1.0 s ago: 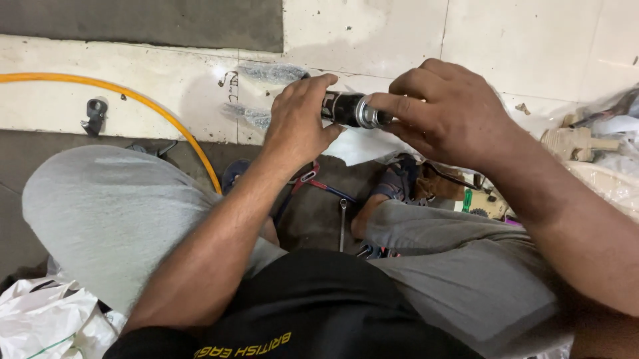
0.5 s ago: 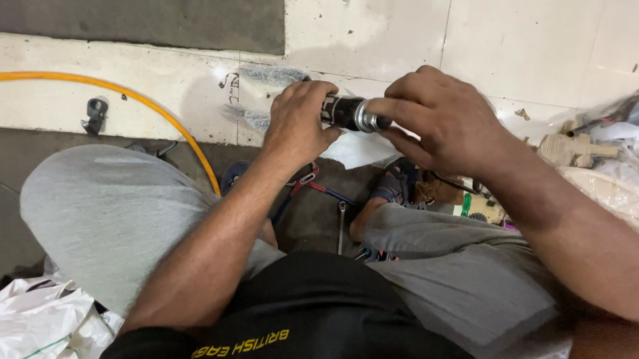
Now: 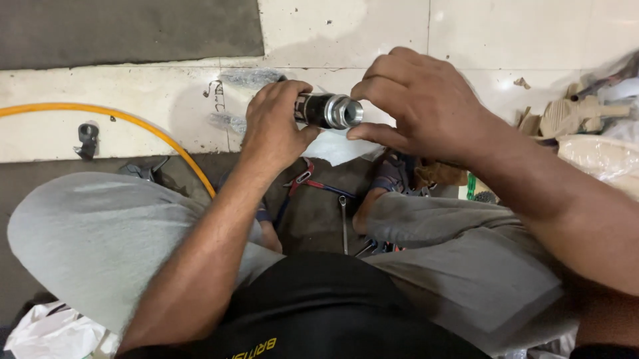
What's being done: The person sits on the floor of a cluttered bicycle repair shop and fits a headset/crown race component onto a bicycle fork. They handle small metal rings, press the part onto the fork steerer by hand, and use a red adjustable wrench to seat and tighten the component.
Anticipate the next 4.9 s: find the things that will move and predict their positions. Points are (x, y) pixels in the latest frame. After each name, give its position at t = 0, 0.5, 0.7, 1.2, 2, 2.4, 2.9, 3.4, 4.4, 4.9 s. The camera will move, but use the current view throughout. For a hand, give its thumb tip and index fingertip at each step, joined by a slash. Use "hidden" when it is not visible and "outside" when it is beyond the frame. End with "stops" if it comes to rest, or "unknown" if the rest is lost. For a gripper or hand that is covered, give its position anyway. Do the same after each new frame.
right hand: (358, 137)/(357, 98) (358, 142)/(360, 99) (356, 142)/(348, 98) (362, 145)/(343, 104) (355, 145)/(366, 99) (360, 141)/(352, 104) (357, 144)/(357, 102) (356, 144)/(353, 104) (353, 152)/(360, 98) (356, 152)/(357, 98)

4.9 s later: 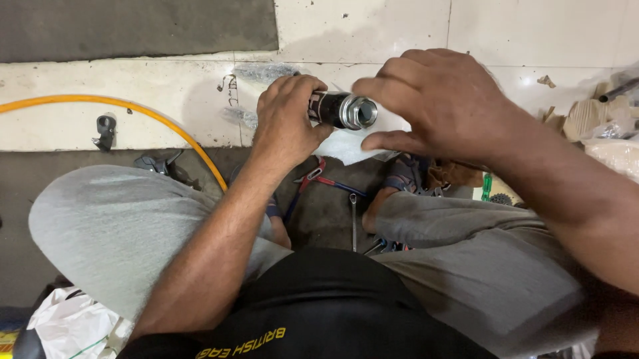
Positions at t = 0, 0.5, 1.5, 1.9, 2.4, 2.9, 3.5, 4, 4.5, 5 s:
right hand: (367, 147)/(369, 92) (363, 148)/(371, 93) (377, 131)/(359, 100) (367, 147)/(362, 84) (361, 142)/(381, 99) (376, 135)/(358, 105) (374, 132)/(354, 107) (370, 141)/(361, 102) (370, 149)/(365, 104) (368, 149)/(365, 107)

